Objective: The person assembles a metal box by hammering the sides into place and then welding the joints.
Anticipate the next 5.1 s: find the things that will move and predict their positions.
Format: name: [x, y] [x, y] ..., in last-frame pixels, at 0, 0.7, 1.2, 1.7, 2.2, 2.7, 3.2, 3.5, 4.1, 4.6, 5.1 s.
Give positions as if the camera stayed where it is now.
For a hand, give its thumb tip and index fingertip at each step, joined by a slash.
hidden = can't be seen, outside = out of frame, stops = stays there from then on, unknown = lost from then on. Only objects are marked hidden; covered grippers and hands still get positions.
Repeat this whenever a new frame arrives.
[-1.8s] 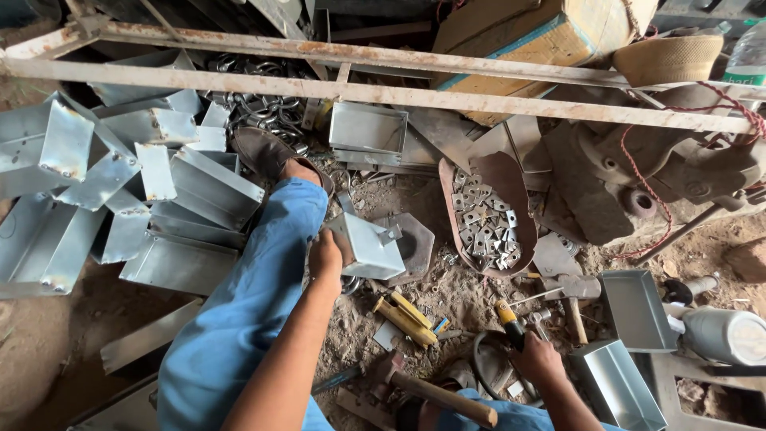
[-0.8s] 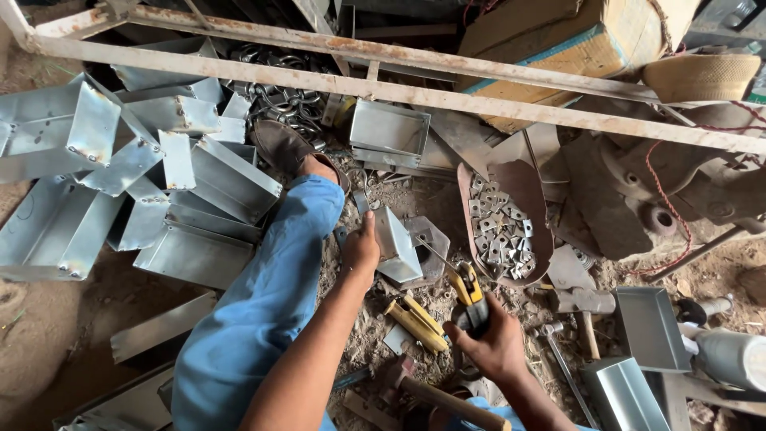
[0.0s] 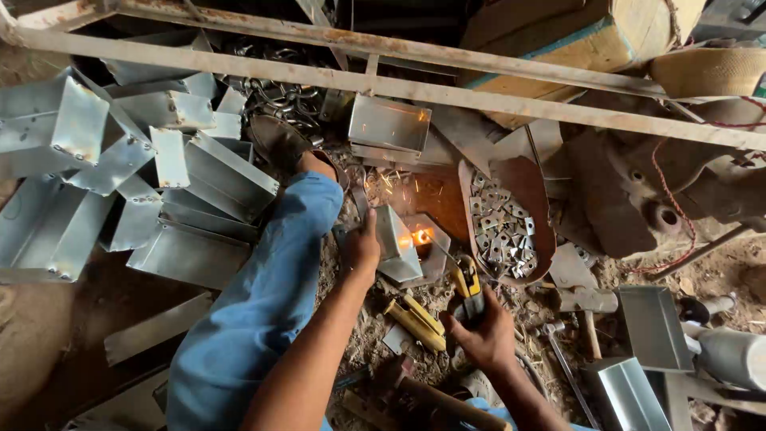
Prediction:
yellow and black welding electrode holder: [470, 296] [466, 294] [469, 295] [480, 288] [477, 289] [476, 288] [478, 289] [479, 291] [484, 290] [475, 293] [504, 282]
left hand: [371, 212]/[378, 237] [376, 212]/[380, 230] [374, 214]/[372, 228] [375, 210]/[382, 238] [377, 212]/[381, 240] [376, 213]/[379, 230] [380, 213]/[377, 224] [377, 211]/[374, 226] [375, 211]/[381, 236] [383, 225]/[371, 221] [375, 211]/[376, 232]
right hand: [445, 316]/[458, 295] [441, 316]/[463, 309] [444, 318]/[464, 310] [455, 308]/[466, 297] [452, 310]/[462, 297] [456, 311]/[472, 293] [452, 311]/[464, 303] [452, 314]/[471, 291] [455, 310]/[468, 302] [453, 314]/[466, 299] [471, 302]/[491, 296]

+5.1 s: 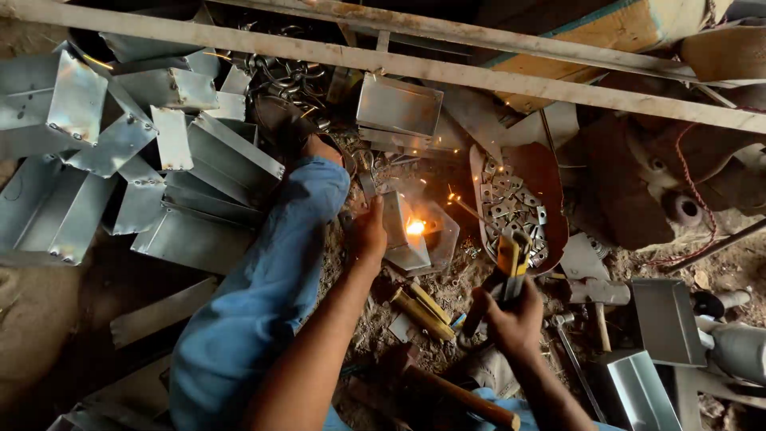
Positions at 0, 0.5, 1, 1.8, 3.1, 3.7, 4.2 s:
galvanized metal box with stud: [402, 232] [385, 238] [384, 246] stops
yellow and black welding electrode holder: [511, 273] [498, 294] [460, 299] [455, 299] [460, 298] [471, 295] [458, 299]
left hand: [379, 199]/[381, 220] [337, 218]/[349, 231] [332, 240]/[353, 242] [339, 238]/[356, 242] stops
right hand: [477, 293]/[498, 287] [472, 304]/[479, 306] [431, 313]/[446, 318] [427, 315]/[441, 307] [433, 313]/[440, 314] [446, 319]/[452, 303] [433, 314]/[441, 310]

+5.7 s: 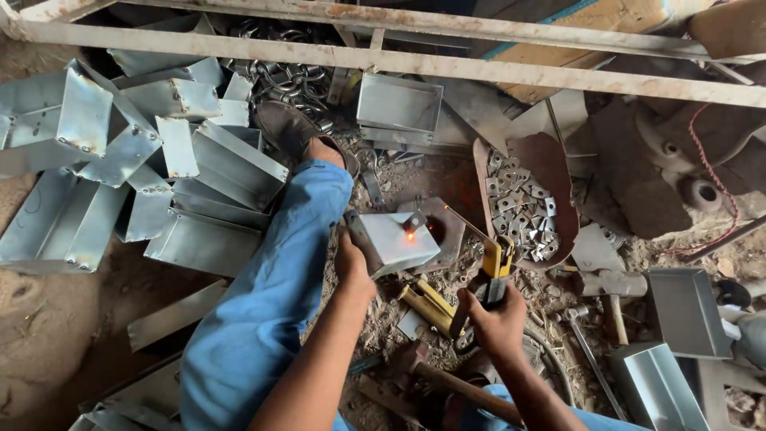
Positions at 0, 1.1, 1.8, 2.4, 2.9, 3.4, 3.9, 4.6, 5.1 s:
galvanized metal box with stud: [394, 243] [406, 233] [405, 231] [403, 231] [399, 230] [401, 249] [391, 262] [391, 252] [392, 255]
yellow and black welding electrode holder: [496, 277] [472, 278] [478, 277] [470, 279] [498, 273] [491, 281] [480, 285] [443, 293] [441, 293]
left hand: [341, 228]/[361, 231] [377, 230]/[378, 224] [373, 228]/[379, 248] [379, 226]/[376, 207] [363, 226]/[364, 230] [352, 236]/[375, 249] [355, 254]/[347, 256] [355, 249]/[343, 270] [355, 251]/[349, 268]
right hand: [462, 294]/[476, 295] [447, 295]/[462, 289] [452, 300]/[464, 285] [442, 300]/[461, 295] [466, 290]/[479, 286] [469, 293]/[473, 296] [455, 296]/[461, 302] [421, 303]/[433, 313] [419, 301]/[430, 313]

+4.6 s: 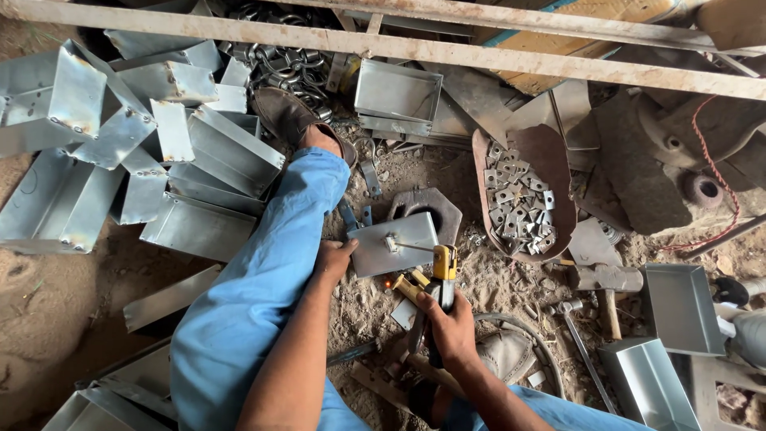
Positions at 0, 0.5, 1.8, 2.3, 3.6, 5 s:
left hand: [356, 241]/[345, 261] [357, 242]/[350, 260] [356, 226]/[356, 226] [358, 241]/[357, 247] [358, 242]/[333, 214] [359, 242]/[353, 256]

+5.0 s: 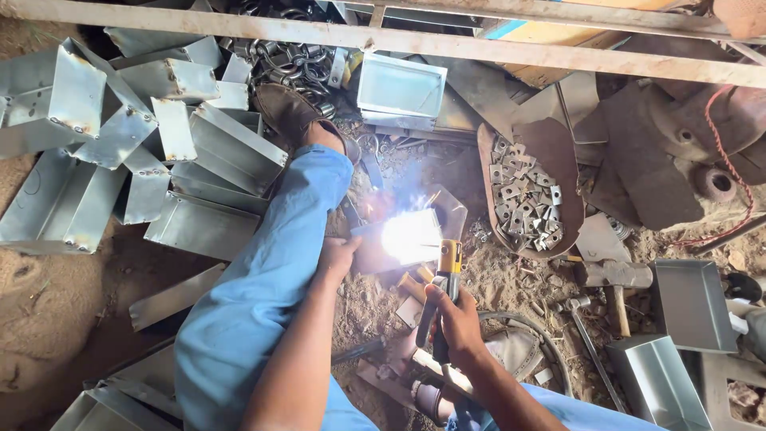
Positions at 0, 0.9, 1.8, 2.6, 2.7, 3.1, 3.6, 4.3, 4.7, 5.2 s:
galvanized metal box with stud: [397, 239] [404, 244] [438, 205] stops
yellow and black welding electrode holder: [449, 279] [552, 259] [509, 236] [484, 227] [484, 226] [482, 225] [485, 225] [528, 310] [522, 313] [524, 318]
left hand: [360, 238]/[354, 253] [372, 277]/[360, 221] [425, 238]/[395, 211] [484, 296]/[458, 273] [483, 295]/[454, 268] [481, 295]/[465, 271] [481, 295]/[467, 265] [480, 358]/[471, 331] [463, 370]/[467, 339] [449, 311]/[448, 294]
right hand: [431, 288]/[431, 294] [529, 260]/[522, 267] [481, 257]/[493, 254] [464, 248]/[479, 247] [463, 248]/[481, 245] [461, 246]/[472, 238] [468, 251]/[478, 238] [528, 333]/[542, 318] [518, 333]/[535, 304] [533, 258]/[543, 253]

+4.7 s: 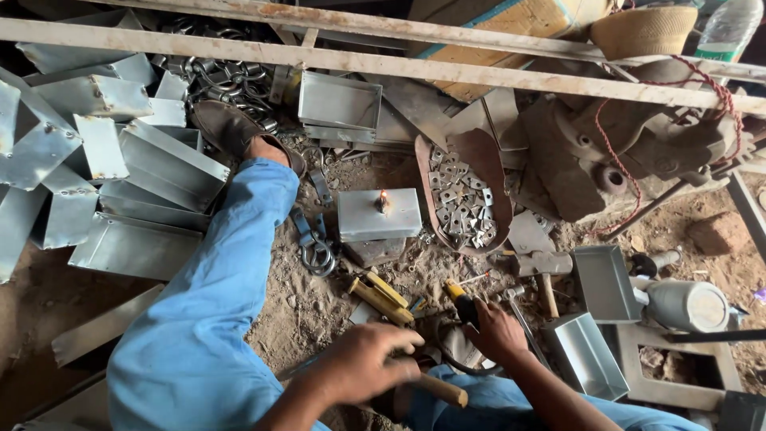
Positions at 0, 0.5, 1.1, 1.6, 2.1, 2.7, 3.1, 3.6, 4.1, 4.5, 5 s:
yellow and black welding electrode holder: [466, 309] [467, 313] [467, 313] [467, 313] [467, 313] [467, 313] hidden hidden hidden [466, 306] [501, 265]
small flat metal bracket: hidden hidden hidden hidden hidden [407, 272] [391, 270] [391, 259] [396, 264] [361, 239] [359, 238]
left hand: [413, 370]/[415, 340] [399, 316]/[396, 301] [402, 328]/[399, 318] [404, 327]/[399, 317] [404, 325]/[400, 318] [388, 275]/[380, 260] [382, 272]/[385, 271] [377, 268]/[384, 276] [390, 277]/[395, 283] [363, 247]/[365, 250] [361, 246]/[365, 248]
right hand: [465, 329]/[477, 300] [471, 257]/[479, 251] [455, 215]/[461, 208] [444, 208]/[430, 189] [442, 209]/[434, 200] [414, 266]/[412, 263] [402, 259]/[393, 265] [412, 257]/[400, 243] [406, 260]/[397, 251] [460, 318]/[478, 308] [504, 283]/[502, 276]

